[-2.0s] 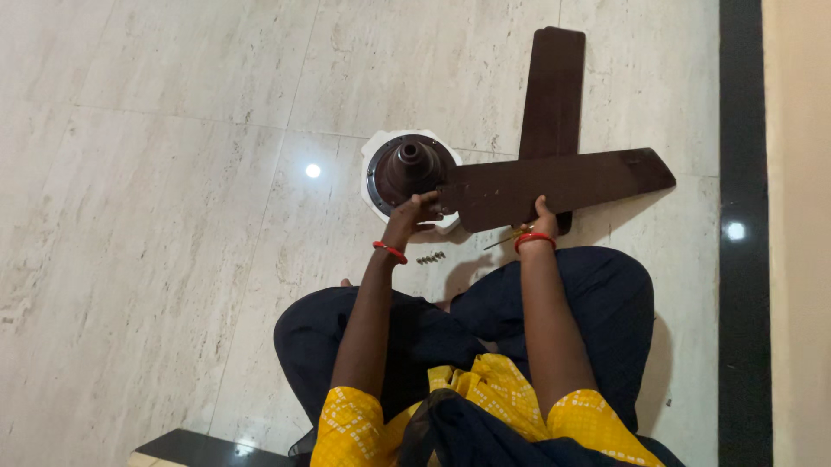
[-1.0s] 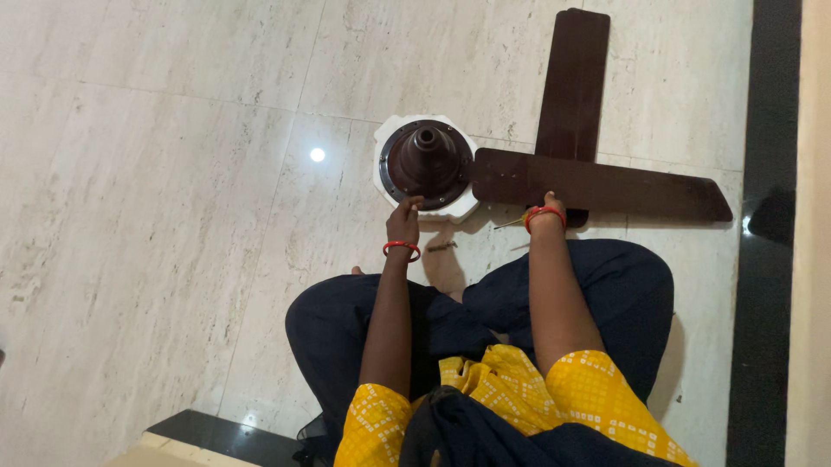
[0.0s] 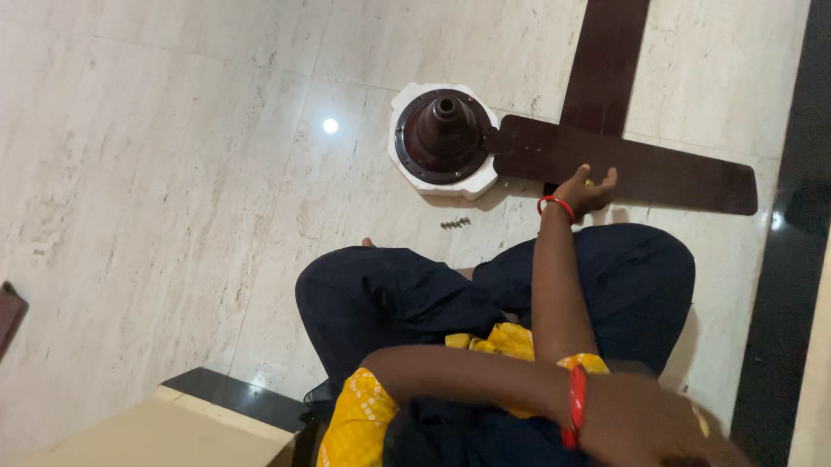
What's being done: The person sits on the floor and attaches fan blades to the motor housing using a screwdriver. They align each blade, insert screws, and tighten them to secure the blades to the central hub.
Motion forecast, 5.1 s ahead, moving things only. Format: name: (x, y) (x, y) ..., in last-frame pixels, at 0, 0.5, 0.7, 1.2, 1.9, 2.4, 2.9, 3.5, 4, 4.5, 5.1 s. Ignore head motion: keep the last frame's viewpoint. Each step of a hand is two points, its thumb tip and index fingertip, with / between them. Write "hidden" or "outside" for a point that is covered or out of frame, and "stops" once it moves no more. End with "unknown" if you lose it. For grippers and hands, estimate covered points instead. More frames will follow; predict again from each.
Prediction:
yellow-handled screwdriver: (584, 189) (507, 202) (509, 215) (506, 208) (512, 120) (508, 119) (503, 126) (501, 131) (501, 136) (500, 135) (508, 101)
small metal screw: (466, 221) (466, 221) (466, 221) (470, 162) (477, 79) (471, 87) (463, 103) (459, 112) (461, 117) (461, 120) (465, 123)
left hand: (619, 389)/(618, 373) outside/(679, 466) outside (490, 215)/(494, 183) (479, 183)/(484, 136) (473, 162)/(477, 141) stops
right hand: (586, 169)/(610, 175) (491, 189)/(491, 182) (477, 205)/(477, 197) (464, 207)/(468, 201) (483, 104)/(479, 98) (475, 110)/(473, 103) (469, 121)/(465, 116) (468, 123)/(460, 119) (465, 124)/(464, 120) (460, 127)/(464, 123) (489, 88)/(492, 86)

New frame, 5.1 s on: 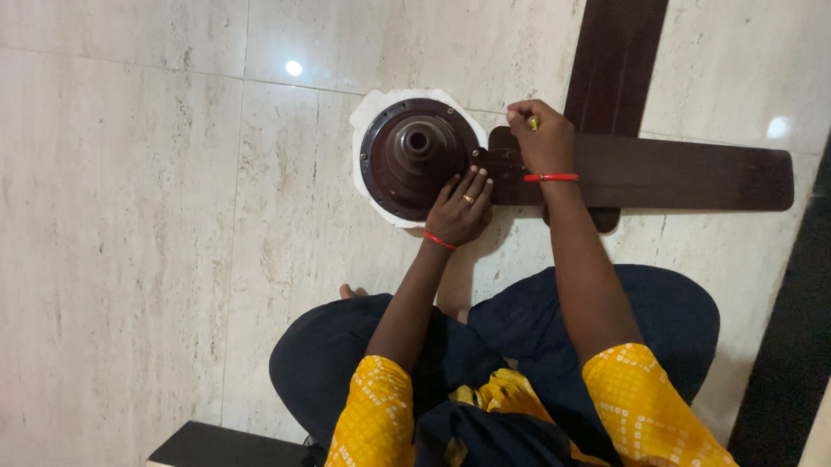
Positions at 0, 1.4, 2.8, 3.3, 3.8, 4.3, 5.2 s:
yellow-handled screwdriver: (531, 130) (493, 142) (490, 136) (532, 130) (491, 141) (492, 139) (515, 159)
right hand: (506, 114)/(509, 107) (469, 135)/(496, 134) (477, 137)/(491, 123) (521, 131)/(528, 118) (489, 147)/(484, 139) (488, 143)/(483, 137) (476, 146)/(478, 143)

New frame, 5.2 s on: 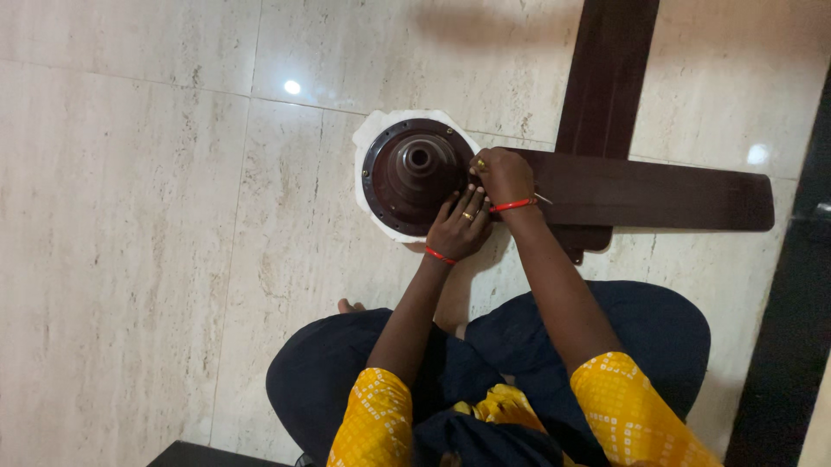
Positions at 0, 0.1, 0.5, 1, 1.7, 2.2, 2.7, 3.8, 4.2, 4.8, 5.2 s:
yellow-handled screwdriver: (509, 180) (508, 180) (503, 186) (504, 178) (487, 151) (484, 154) (482, 156) (478, 158) stops
right hand: (473, 167)/(475, 165) (470, 170)/(475, 167) (471, 174)/(474, 168) (469, 167)/(483, 149) (484, 134)/(499, 126) (481, 139)/(495, 130) (480, 145)/(485, 114) (481, 149)/(476, 132) (481, 152)/(479, 129) (477, 153)/(473, 133) (473, 157)/(473, 138)

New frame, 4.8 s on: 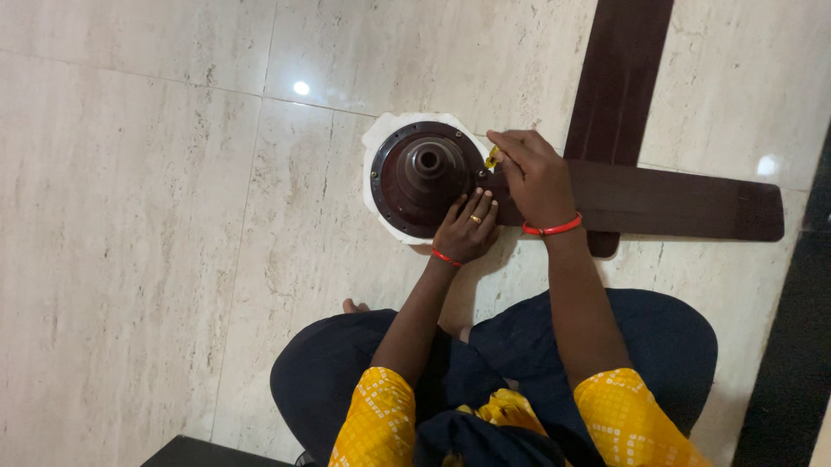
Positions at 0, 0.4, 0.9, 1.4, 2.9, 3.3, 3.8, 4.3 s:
right hand: (492, 155)/(489, 135) (489, 159)/(489, 139) (497, 153)/(489, 134) (493, 155)/(500, 139) (495, 157)/(489, 126) (501, 154)/(484, 133) (492, 148)/(518, 150) (497, 152)/(494, 135)

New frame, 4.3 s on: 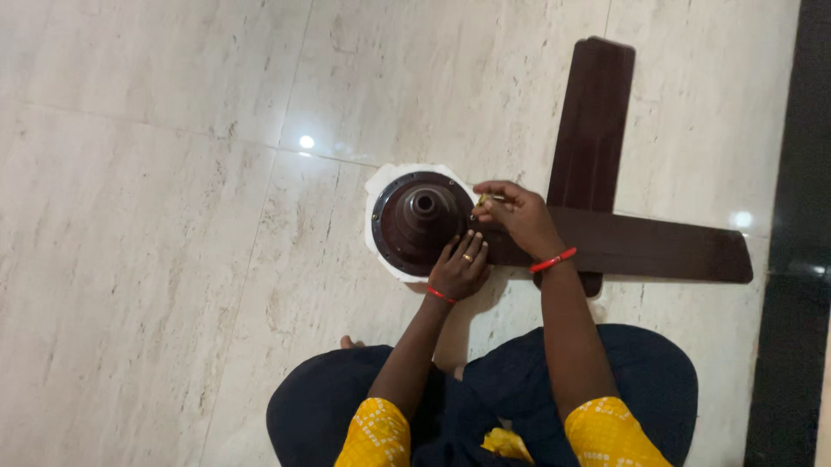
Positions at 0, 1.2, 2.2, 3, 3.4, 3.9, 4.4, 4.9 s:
yellow-handled screwdriver: (483, 202) (480, 210) (486, 207) (490, 206) (485, 212) (478, 206) (500, 200) (487, 205)
right hand: (483, 204)/(480, 190) (482, 217)/(473, 193) (481, 200)/(483, 175) (479, 195)/(495, 191) (481, 218)/(476, 209) (468, 209)/(479, 194) (499, 179)/(525, 189) (484, 209)/(483, 191)

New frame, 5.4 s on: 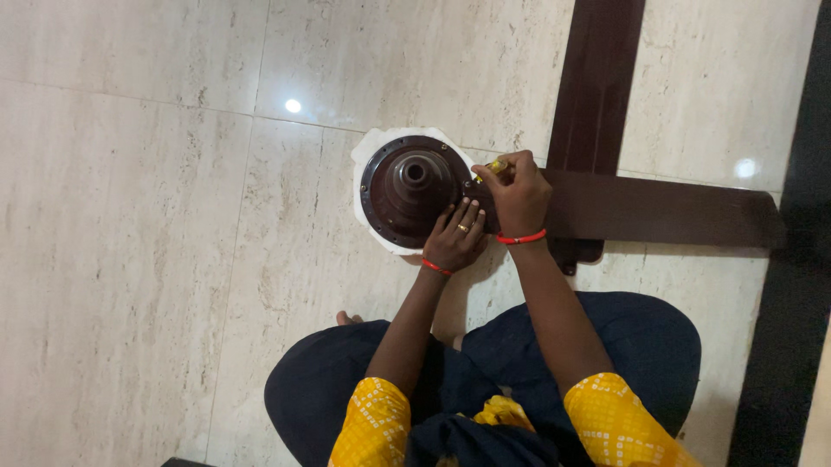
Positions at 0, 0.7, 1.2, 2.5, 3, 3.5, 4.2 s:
yellow-handled screwdriver: (487, 171) (478, 177) (476, 176) (571, 285) (585, 288) (495, 210) (481, 203)
small metal screw: (467, 184) (468, 184) (467, 181) (474, 164) stops
small metal screw: hidden hidden hidden (440, 265) (438, 237) (457, 210) (465, 185)
left hand: (488, 233)/(480, 212) (489, 233)/(481, 211) (487, 229)/(482, 212) (439, 265)/(435, 261) (443, 240)/(437, 239) (449, 211)/(452, 210) (453, 232)/(444, 214)
right hand: (472, 169)/(502, 161) (471, 181)/(470, 167) (465, 175)/(474, 168) (591, 277)/(595, 270) (550, 265)/(552, 252) (461, 207)/(463, 198) (466, 189)/(465, 180)

